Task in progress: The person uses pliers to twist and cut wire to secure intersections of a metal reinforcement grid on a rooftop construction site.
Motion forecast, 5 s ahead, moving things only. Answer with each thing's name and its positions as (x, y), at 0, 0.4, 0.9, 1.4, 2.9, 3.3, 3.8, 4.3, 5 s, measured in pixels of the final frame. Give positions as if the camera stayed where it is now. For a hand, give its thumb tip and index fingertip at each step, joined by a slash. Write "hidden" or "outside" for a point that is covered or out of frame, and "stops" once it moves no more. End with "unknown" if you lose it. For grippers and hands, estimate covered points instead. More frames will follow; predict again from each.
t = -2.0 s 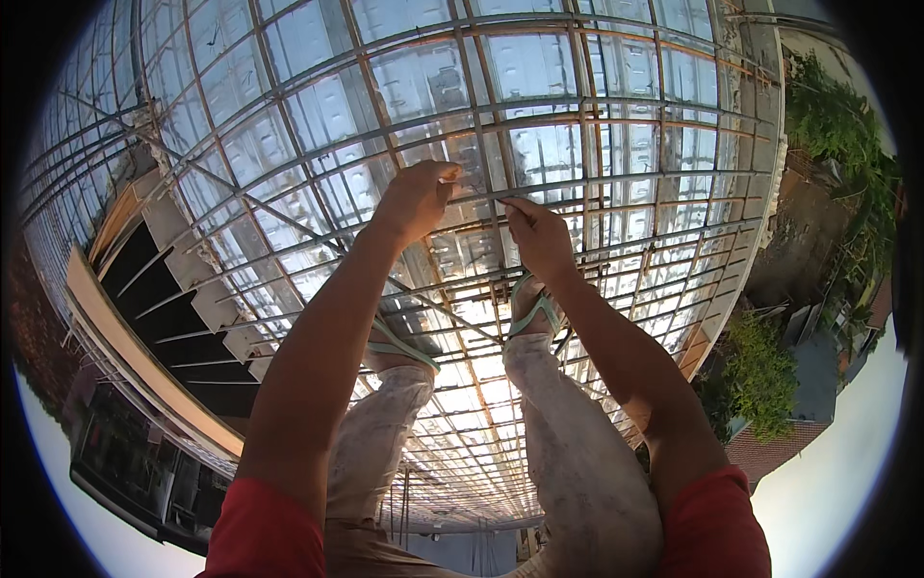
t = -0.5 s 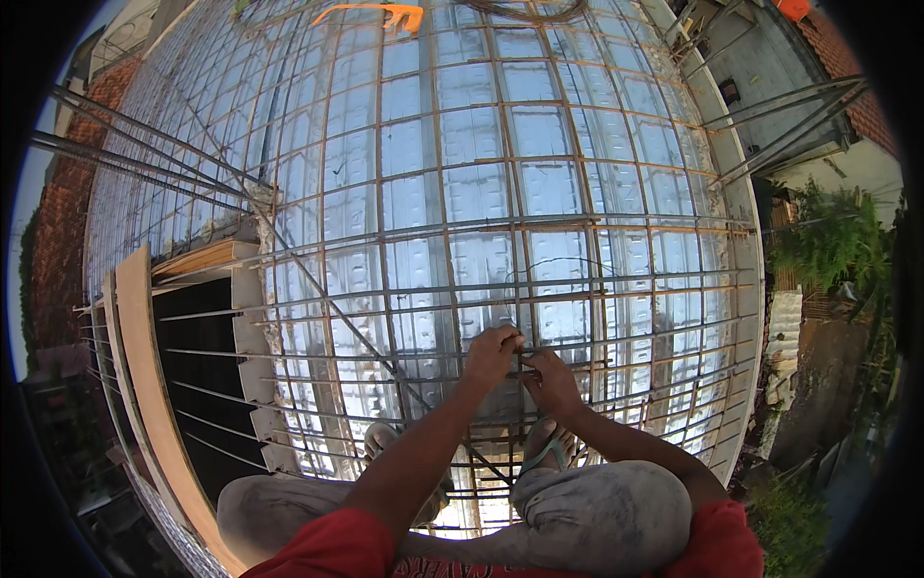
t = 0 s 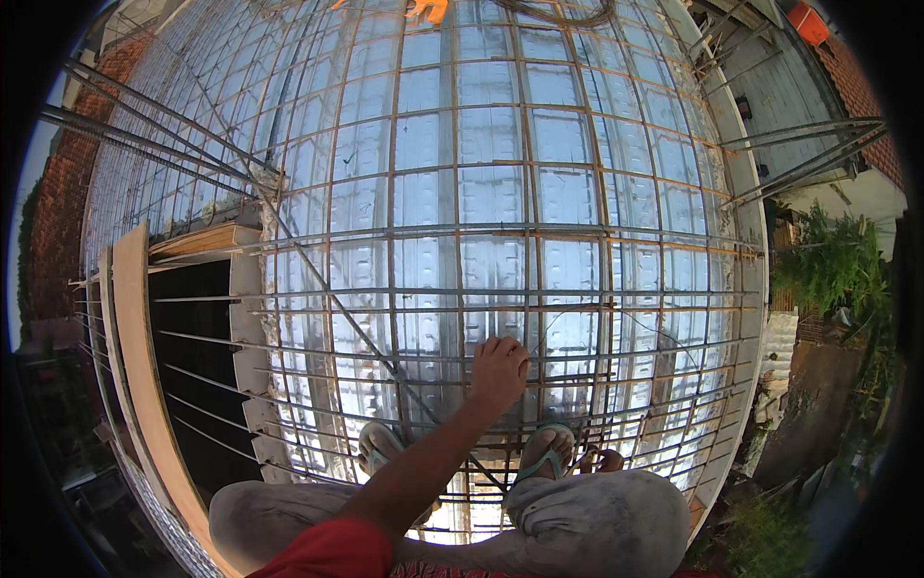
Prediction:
black pliers with yellow-trimmed handles: (589, 457) (624, 446) (672, 427) (827, 282) (554, 361) (568, 392) (564, 370) (571, 371) (572, 369)
length of thin tie wire: (531, 355) (560, 351) (597, 345) hidden hidden hidden hidden hidden hidden
left hand: (528, 364)/(525, 357) (523, 363)/(522, 363) (584, 356)/(584, 344) (738, 330)/(751, 263) (559, 368)/(577, 370) (546, 344)/(562, 353) (550, 341)/(576, 349) (559, 338)/(575, 345) (549, 335)/(556, 344)
right hand: (587, 448)/(602, 431) (585, 463)/(596, 452) (667, 449)/(675, 433) (794, 313)/(790, 262) (584, 379)/(592, 360) (569, 402)/(583, 403) (571, 389)/(601, 393) (584, 387)/(608, 372) (578, 376)/(620, 382)

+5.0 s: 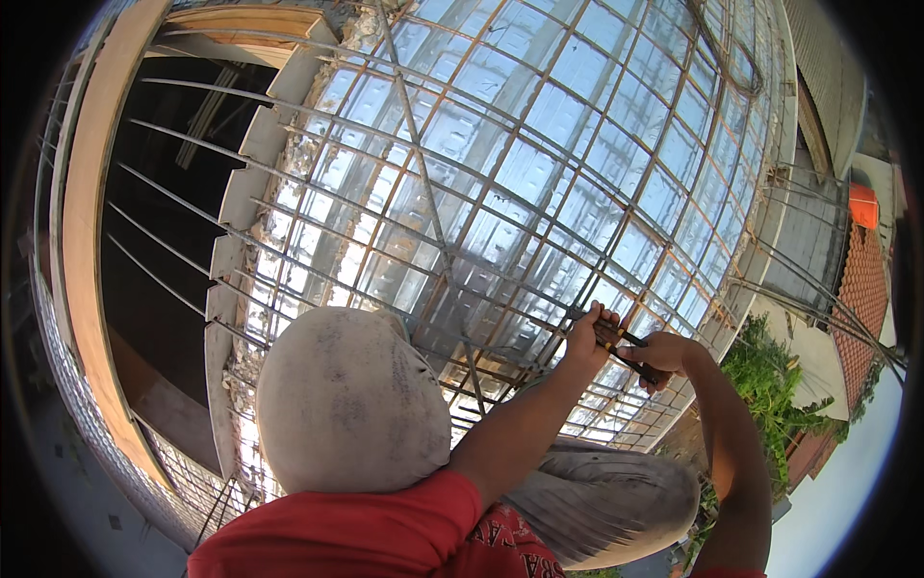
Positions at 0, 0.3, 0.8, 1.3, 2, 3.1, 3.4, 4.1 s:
black pliers with yellow-trimmed handles: (616, 341) (615, 319) (591, 310) (580, 325) (583, 344) stops
length of thin tie wire: hidden hidden (580, 271) (705, 210) (644, 147) (474, 179) (484, 187) (466, 187)
left hand: (594, 300)/(600, 310) (601, 281)/(612, 292) (573, 270)/(572, 265) (696, 210)/(689, 210) (644, 139)/(619, 139) (465, 164)/(462, 158) (489, 176)/(484, 171) (471, 186)/(481, 180)
right hand: (622, 349)/(640, 367) (612, 359)/(611, 352) (581, 344)/(551, 338) (581, 354)/(597, 332) (645, 195)/(638, 181) (490, 207)/(482, 207) (488, 204)/(479, 208) (464, 197)/(461, 193)

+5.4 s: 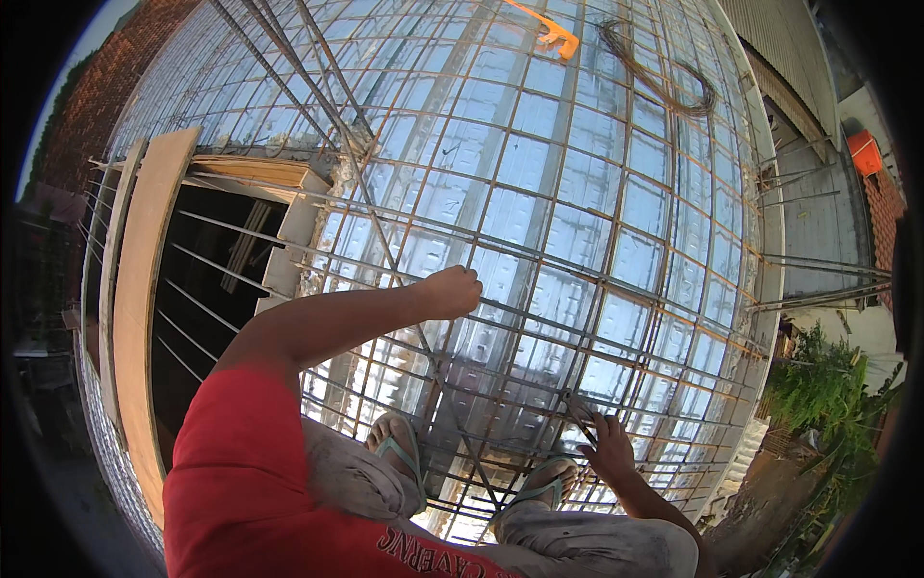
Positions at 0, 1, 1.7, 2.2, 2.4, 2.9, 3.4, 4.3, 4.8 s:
black pliers with yellow-trimmed handles: (585, 419) (519, 270) (501, 295) (489, 313) (498, 312) (476, 283) (468, 279) (479, 280) (507, 276)
length of thin tie wire: (476, 301) (504, 306) hidden hidden hidden hidden hidden (463, 303) (474, 270)
left hand: (460, 303)/(455, 298) (520, 313)/(529, 306) (538, 297)/(534, 295) (476, 308)/(522, 290) (472, 282)/(493, 281) (474, 268)/(483, 274) (469, 268)/(479, 276) (461, 268)/(470, 263) (478, 261)/(496, 264)
right hand: (583, 449)/(599, 414) (525, 305)/(513, 263) (486, 292)/(493, 291) (509, 332)/(525, 327) (500, 327)/(514, 315) (512, 289)/(492, 258) (486, 263)/(487, 252) (477, 281)/(489, 278) (531, 302)/(553, 319)

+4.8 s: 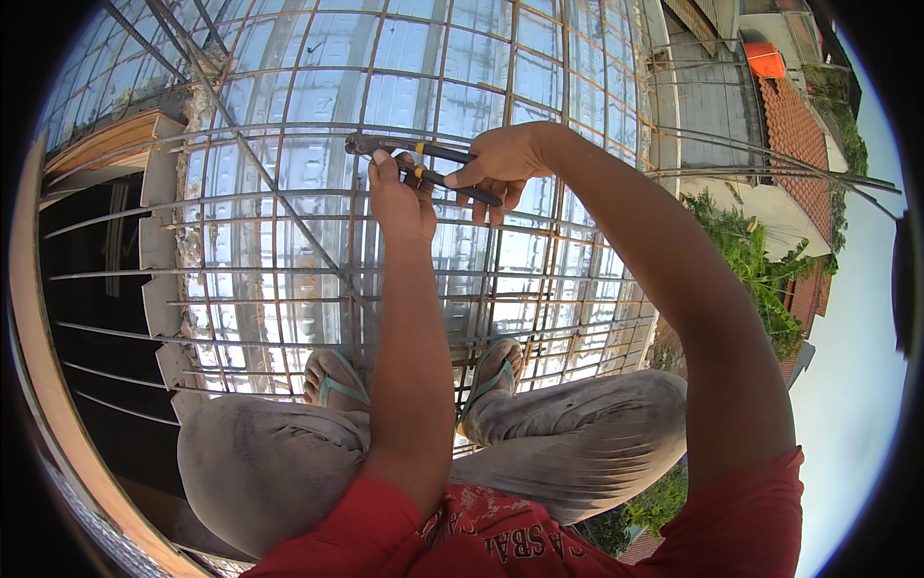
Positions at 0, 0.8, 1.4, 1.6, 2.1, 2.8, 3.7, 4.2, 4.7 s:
black pliers with yellow-trimmed handles: (419, 160) (546, 277) (562, 286) (581, 293) (630, 252) stops
length of thin tie wire: (371, 163) (539, 264) (538, 294) (537, 250) (462, 178) (478, 178) (418, 199) stops
left hand: (375, 153)/(393, 152) (522, 254)/(531, 266) (533, 292)/(541, 301) (535, 257)/(541, 265) (423, 168)/(429, 166) (407, 212)/(404, 214) (406, 210)/(394, 215) (414, 214)/(402, 210) (411, 216)/(403, 216)
right hand: (448, 184)/(472, 199) (523, 307)/(521, 283) (550, 311)/(571, 298) (576, 295)/(575, 280) (503, 196)/(491, 186) (518, 177)/(503, 175) (445, 181)/(438, 185) (456, 196)/(450, 198) (440, 187)/(440, 191)

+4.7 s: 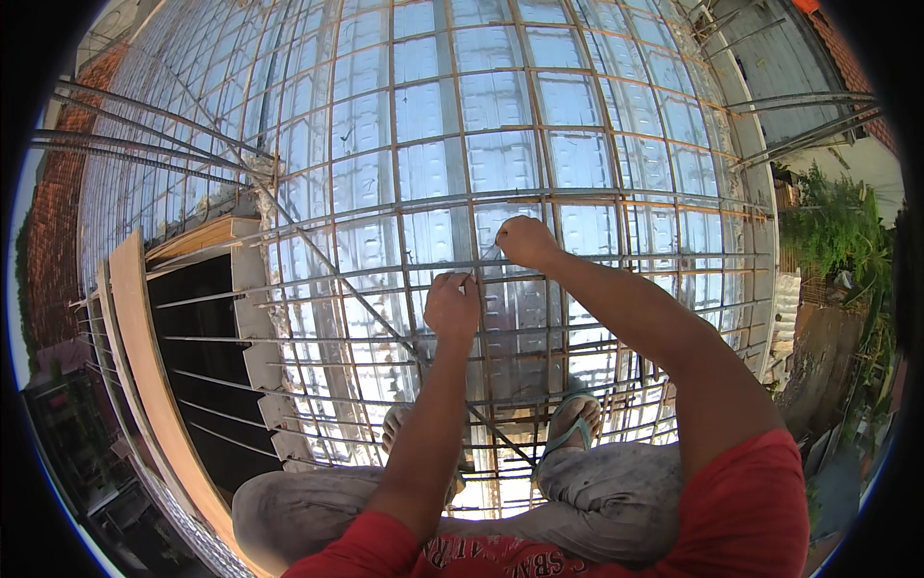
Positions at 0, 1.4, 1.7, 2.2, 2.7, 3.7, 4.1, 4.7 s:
black pliers with yellow-trimmed handles: (679, 299) (679, 299) (679, 299) (679, 299) (661, 322) (472, 231) (452, 241) (441, 252)
length of thin tie wire: (485, 256) (470, 262) (466, 264) (478, 257) (474, 265) (514, 254) (517, 256) hidden
left hand: (471, 277)/(466, 277) (467, 271)/(469, 265) (460, 268)/(447, 266) (485, 251)/(471, 245) (474, 272)/(469, 263) (522, 263)/(531, 255) (526, 244)/(519, 231) (538, 245)/(538, 230)
right hand: (501, 241)/(504, 243) (479, 269)/(477, 261) (482, 269)/(484, 265) (476, 306)/(473, 283) (626, 357)/(659, 322) (543, 215)/(502, 200) (528, 236)/(489, 220) (533, 256)/(497, 232)

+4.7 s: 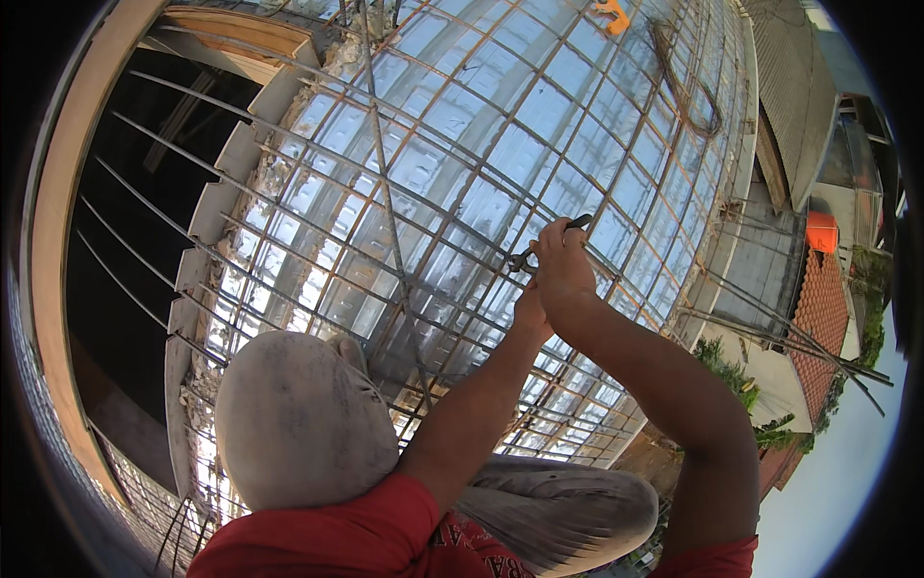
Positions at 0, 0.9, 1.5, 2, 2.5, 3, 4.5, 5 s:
black pliers with yellow-trimmed handles: (546, 246) (548, 285) (550, 271) (551, 266) (555, 273) (560, 287) (563, 368) (534, 406)
length of thin tie wire: hidden hidden hidden hidden hidden hidden (568, 300) (542, 258)
left hand: (556, 273)/(555, 261) (524, 273)/(545, 280) (536, 248)/(550, 260) (535, 241)/(541, 256) (528, 246)/(538, 247) (531, 248)/(545, 251) (563, 294)/(550, 293) (541, 255)/(527, 261)
right hand: (572, 286)/(550, 248) (572, 309)/(579, 299) (578, 296)/(587, 281) (583, 284)/(567, 246) (558, 290)/(563, 269) (571, 281)/(586, 298) (563, 397)/(542, 363) (538, 426)/(527, 402)

